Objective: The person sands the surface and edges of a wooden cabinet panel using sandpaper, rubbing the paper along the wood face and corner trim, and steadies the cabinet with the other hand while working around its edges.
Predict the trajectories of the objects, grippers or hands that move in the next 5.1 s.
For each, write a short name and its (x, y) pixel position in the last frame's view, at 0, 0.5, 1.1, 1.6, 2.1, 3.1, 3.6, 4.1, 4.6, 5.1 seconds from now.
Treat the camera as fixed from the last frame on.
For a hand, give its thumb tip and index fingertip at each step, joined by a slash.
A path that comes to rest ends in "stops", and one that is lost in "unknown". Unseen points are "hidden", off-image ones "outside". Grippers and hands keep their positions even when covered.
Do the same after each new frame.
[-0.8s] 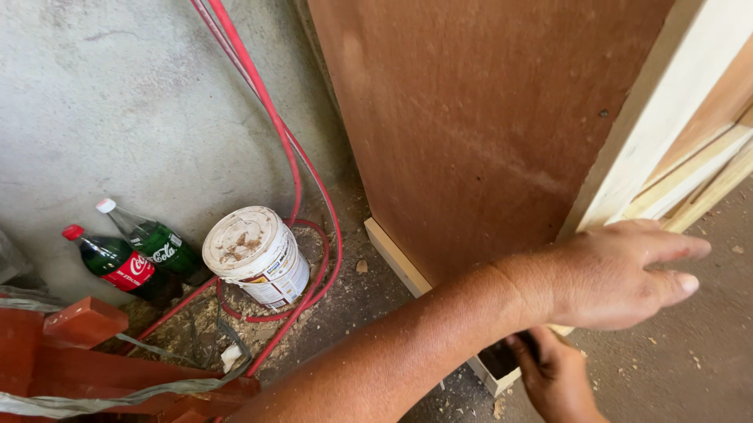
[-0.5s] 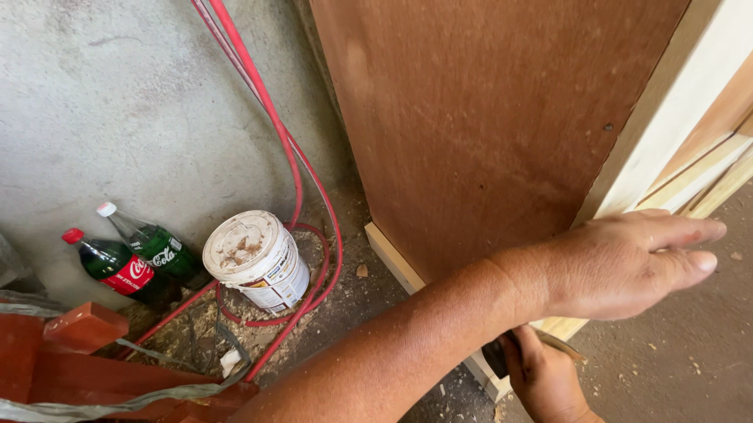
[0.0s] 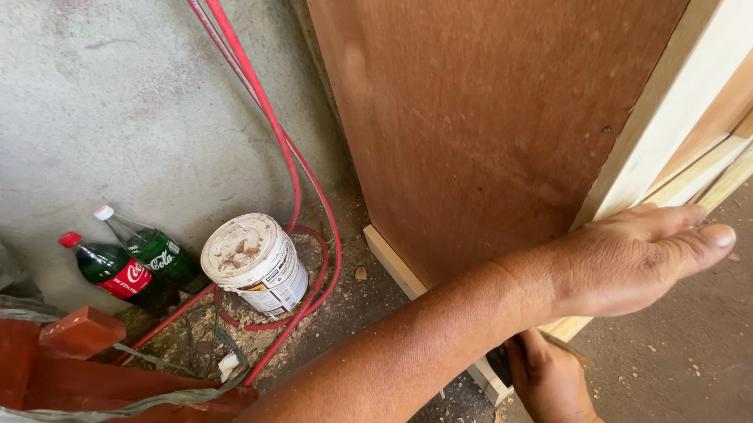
tan and black sandpaper sheet: (508, 356) (517, 363) (527, 364) (571, 341) (559, 354) hidden hidden hidden hidden (661, 190)
left hand: (717, 233)/(707, 224) (716, 232)/(713, 232) outside/(727, 204) (697, 256)/(691, 222) (692, 287)/(710, 242) (663, 269)/(673, 227) (662, 266)/(663, 227) (657, 259)/(659, 224) (657, 263)/(658, 221) (665, 260)/(651, 242)
right hand: (509, 338)/(512, 321) (517, 350)/(517, 336) (541, 329)/(535, 318) (576, 317)/(580, 312) (543, 331)/(547, 317) (562, 290)/(564, 277) (577, 287)/(578, 272) (581, 270)/(591, 251) (598, 243)/(587, 225) (660, 215)/(645, 209)

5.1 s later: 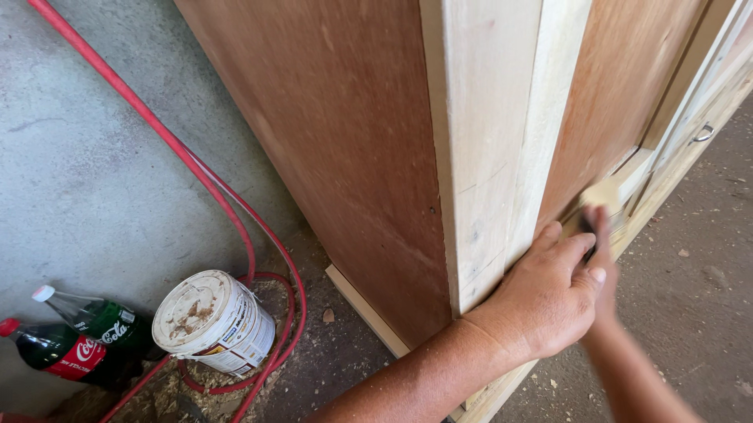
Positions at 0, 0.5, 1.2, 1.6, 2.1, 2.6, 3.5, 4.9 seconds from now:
tan and black sandpaper sheet: (598, 200) (622, 192) (596, 238) (572, 282) (526, 208) (483, 295) (510, 217) outside
left hand: (595, 278)/(586, 258) (614, 288)/(607, 255) (652, 286)/(685, 250) (615, 175)/(645, 157) (531, 42)/outside (526, 16)/outside outside outside
right hand: (599, 225)/(589, 218) (597, 206)/(609, 189) (548, 295)/(534, 284) (533, 246)/(527, 232) (503, 278)/(502, 248) (490, 318)/(451, 290) (511, 293)/(458, 251) (544, 127)/(468, 80)

